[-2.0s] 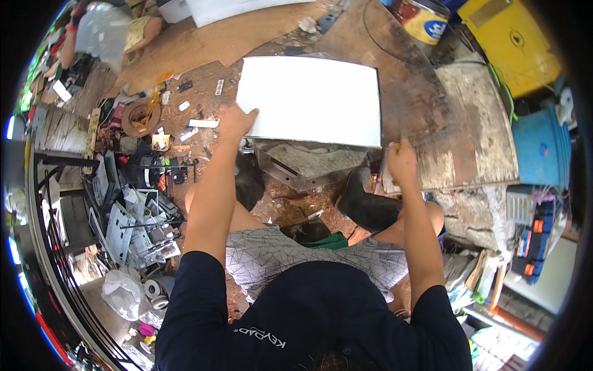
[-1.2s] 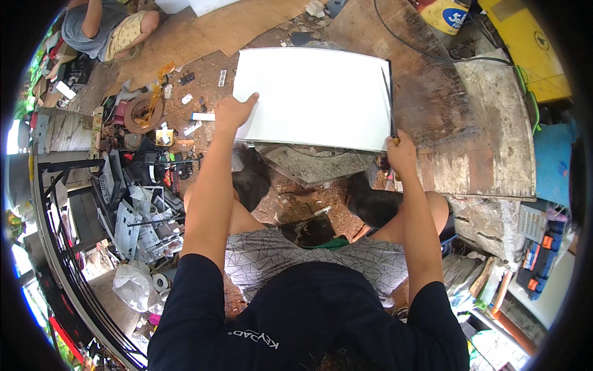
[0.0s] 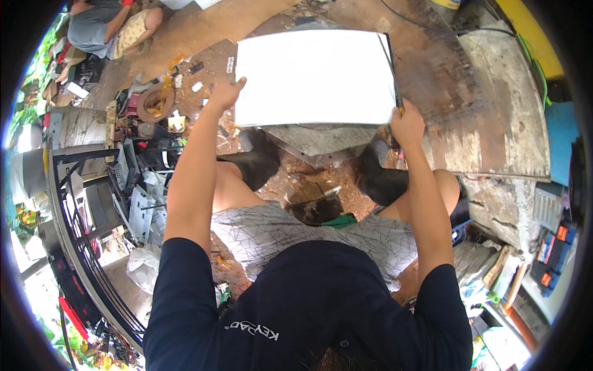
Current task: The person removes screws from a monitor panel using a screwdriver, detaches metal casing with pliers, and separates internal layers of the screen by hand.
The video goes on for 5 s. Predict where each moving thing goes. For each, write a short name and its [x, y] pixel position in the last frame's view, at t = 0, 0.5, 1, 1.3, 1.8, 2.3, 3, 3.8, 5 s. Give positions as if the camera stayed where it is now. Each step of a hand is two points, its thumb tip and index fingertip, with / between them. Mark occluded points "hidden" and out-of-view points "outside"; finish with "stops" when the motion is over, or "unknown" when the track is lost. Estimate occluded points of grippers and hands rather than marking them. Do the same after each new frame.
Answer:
white screen panel layers: [315, 78] [321, 78] [322, 81] [326, 81] [333, 78] hidden hidden hidden hidden
silver metal back plate: hidden hidden hidden hidden hidden outside [384, 42] [319, 93] [311, 88]
long yellow-handled screwdriver: [397, 95] [399, 105] [399, 118] [414, 139] [425, 128] [478, 131] [514, 38] [436, 216] [417, 178]
thin metal backlight strip: [313, 125] [321, 122] [326, 123] [327, 123] hidden hidden hidden hidden hidden
left hand: [247, 79]/[234, 86] [310, 126]/[295, 88] [311, 128]/[301, 90] [312, 128]/[300, 90] [354, 116]/[371, 96] outside outside [379, 64]/[379, 47] [373, 56]/[365, 37]
right hand: [396, 109]/[401, 102] [393, 109]/[402, 109] [394, 110]/[396, 111] [408, 107]/[405, 114] [434, 98]/[430, 95] [486, 118]/[488, 101] [503, 34]/[509, 27] [418, 229]/[439, 207] [404, 196]/[424, 173]

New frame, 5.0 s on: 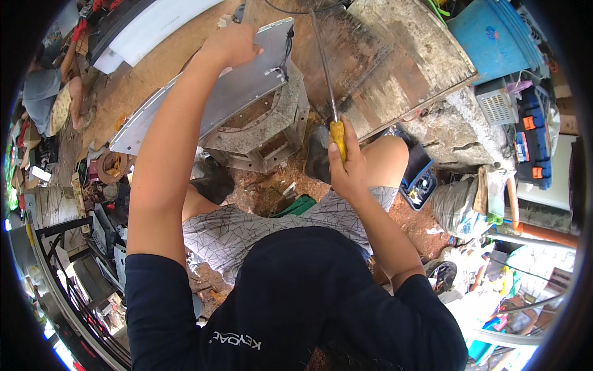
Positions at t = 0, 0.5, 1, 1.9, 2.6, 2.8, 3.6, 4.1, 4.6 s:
long yellow-handled screwdriver: [335, 125] [327, 125] [328, 124] [322, 143] [317, 136] [315, 137] [329, 130] [315, 139] [325, 129]
left hand: [259, 49]/[252, 38] [259, 48]/[253, 36] [259, 49]/[253, 38] [250, 46]/[244, 34] [241, 43]/[248, 15] [244, 43]/[252, 12] [242, 45]/[243, 21] [241, 44]/[247, 7] [241, 44]/[245, 6]
right hand: [330, 145]/[341, 120] [327, 142]/[337, 117] [327, 140]/[338, 116] [323, 159]/[333, 135] [317, 149]/[323, 129] [317, 149]/[322, 130] [322, 144]/[332, 122] [317, 144]/[323, 125] [322, 144]/[332, 123]

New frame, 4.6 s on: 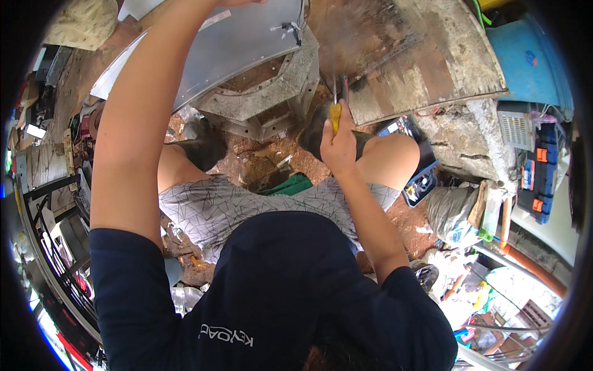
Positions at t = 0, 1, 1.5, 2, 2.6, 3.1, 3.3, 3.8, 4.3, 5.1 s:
silver metal back plate: [222, 48] [224, 42] [220, 40] [234, 35] [238, 33] [241, 33] [241, 32] [236, 37] [241, 39] [220, 44]
long yellow-handled screwdriver: [335, 108] [320, 77] [272, 52] [323, 53] [307, 10] [338, 25] [342, 44] [333, 17] outside [326, 35]
left hand: [254, 0]/outside outside [249, 3]/outside outside outside [250, 1]/outside [254, 3]/outside [260, 3]/outside [263, 6]/outside [181, 10]/[176, 22]
right hand: [328, 123]/[343, 102] [309, 86]/[317, 75] [274, 52]/[287, 33] [316, 43]/[319, 44] [309, 20]/[311, 14] [328, 23]/[333, 28] [328, 36]/[333, 40] [316, 7]/[323, 16] outside [304, 27]/[311, 35]

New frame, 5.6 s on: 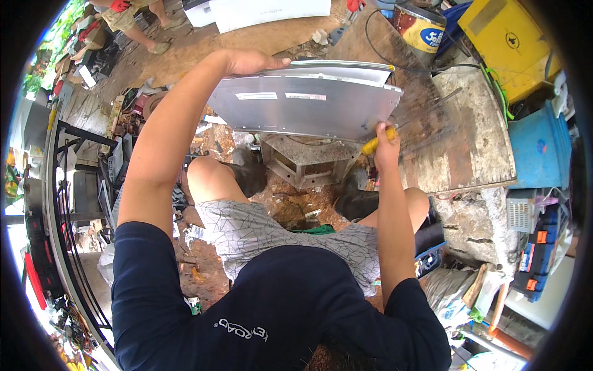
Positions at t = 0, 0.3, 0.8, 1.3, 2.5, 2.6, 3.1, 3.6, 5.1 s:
white screen panel layers: [338, 71] [309, 87] [302, 90] [307, 49] [280, 121] stops
silver metal back plate: [301, 107] [312, 138] [524, 139] [528, 138] [329, 35] [303, 38] [265, 54] [316, 45] [268, 156]
long yellow-handled screwdriver: [384, 137] [399, 176] [523, 267] [508, 254] [431, 156] [451, 161] [384, 158] [435, 148] [425, 150]
thin metal backlight strip: [324, 63] [318, 63] [320, 53] [319, 22] hidden hidden hidden hidden hidden
left hand: [290, 65]/[279, 72] [274, 80]/[274, 71] [269, 72]/[269, 61] [283, 31]/[286, 21] [297, 90]/[302, 80] [276, 85]/[281, 75] [253, 97]/[257, 86] [290, 93]/[316, 77] [188, 175]/[200, 165]
right hand: [380, 122]/[377, 123] [404, 160]/[401, 157] [537, 260]/[536, 246] [524, 248]/[521, 237] [447, 137]/[438, 131] [440, 139]/[437, 138] [377, 162]/[386, 150] [467, 135]/[424, 103] [421, 139]/[400, 133]

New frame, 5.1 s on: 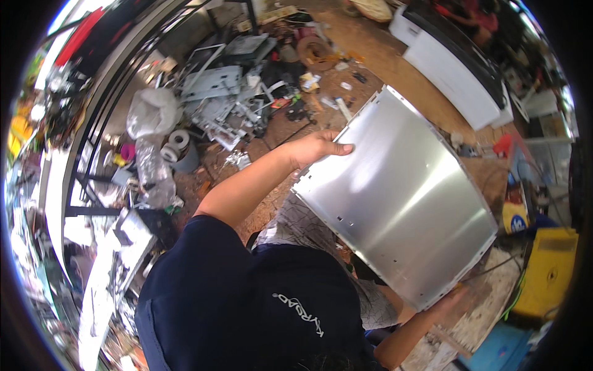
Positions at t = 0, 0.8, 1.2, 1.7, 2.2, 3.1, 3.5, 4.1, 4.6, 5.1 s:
silver metal back plate: [397, 197] [295, 82] [220, 109] [163, 135] [144, 137] [167, 188] [163, 181] [169, 178] [298, 231] [298, 231]
long yellow-handled screwdriver: [460, 287] [436, 270] [429, 273] [426, 263] [417, 269] [422, 275] [420, 276] [422, 259] [431, 256] [437, 246]
left hand: [349, 147]/[354, 147] [233, 114]/[242, 112] [201, 144]/[207, 138] [161, 171]/[164, 165] [140, 173]/[143, 166] [136, 177]/[130, 172] [141, 179]/[119, 163] [157, 162]/[139, 150] [368, 136]/[364, 122] [382, 145]/[371, 142]
right hand: [465, 279]/[457, 263] [457, 253]/[448, 242] [450, 253]/[440, 244] [443, 240]/[431, 231] [434, 248]/[423, 239] [437, 251]/[427, 245] [435, 251]/[425, 246] [416, 261]/[427, 249] [431, 249]/[435, 246] [440, 228]/[445, 225]

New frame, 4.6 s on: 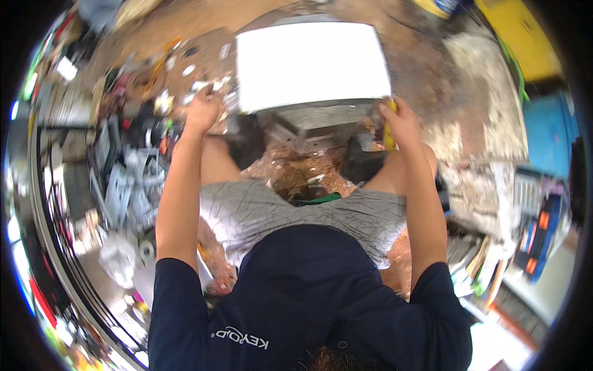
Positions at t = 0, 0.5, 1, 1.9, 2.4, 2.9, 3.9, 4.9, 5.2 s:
long yellow-handled screwdriver: [390, 113] [387, 96] [384, 81] [394, 98] [393, 91] [394, 100] [434, 109] [429, 114] [456, 121]
thin metal backlight strip: [315, 103] [305, 102] [304, 102] [311, 110] [317, 111] [315, 111] [317, 110] [313, 128] [345, 147]
left hand: [219, 94]/[208, 87] [242, 81]/[236, 88] [231, 69]/[223, 77] [236, 82]/[227, 90] [236, 81]/[226, 94] [237, 82]/[225, 92] [242, 92]/[236, 91] [241, 92]/[233, 91] [240, 93]/[229, 92]
right hand: [381, 109]/[385, 99] [373, 78]/[375, 70] [381, 79]/[385, 75] [379, 90]/[389, 92] [385, 89]/[395, 89] [384, 89]/[391, 91] [443, 117]/[434, 105] [435, 125]/[430, 114] [453, 125]/[449, 114]

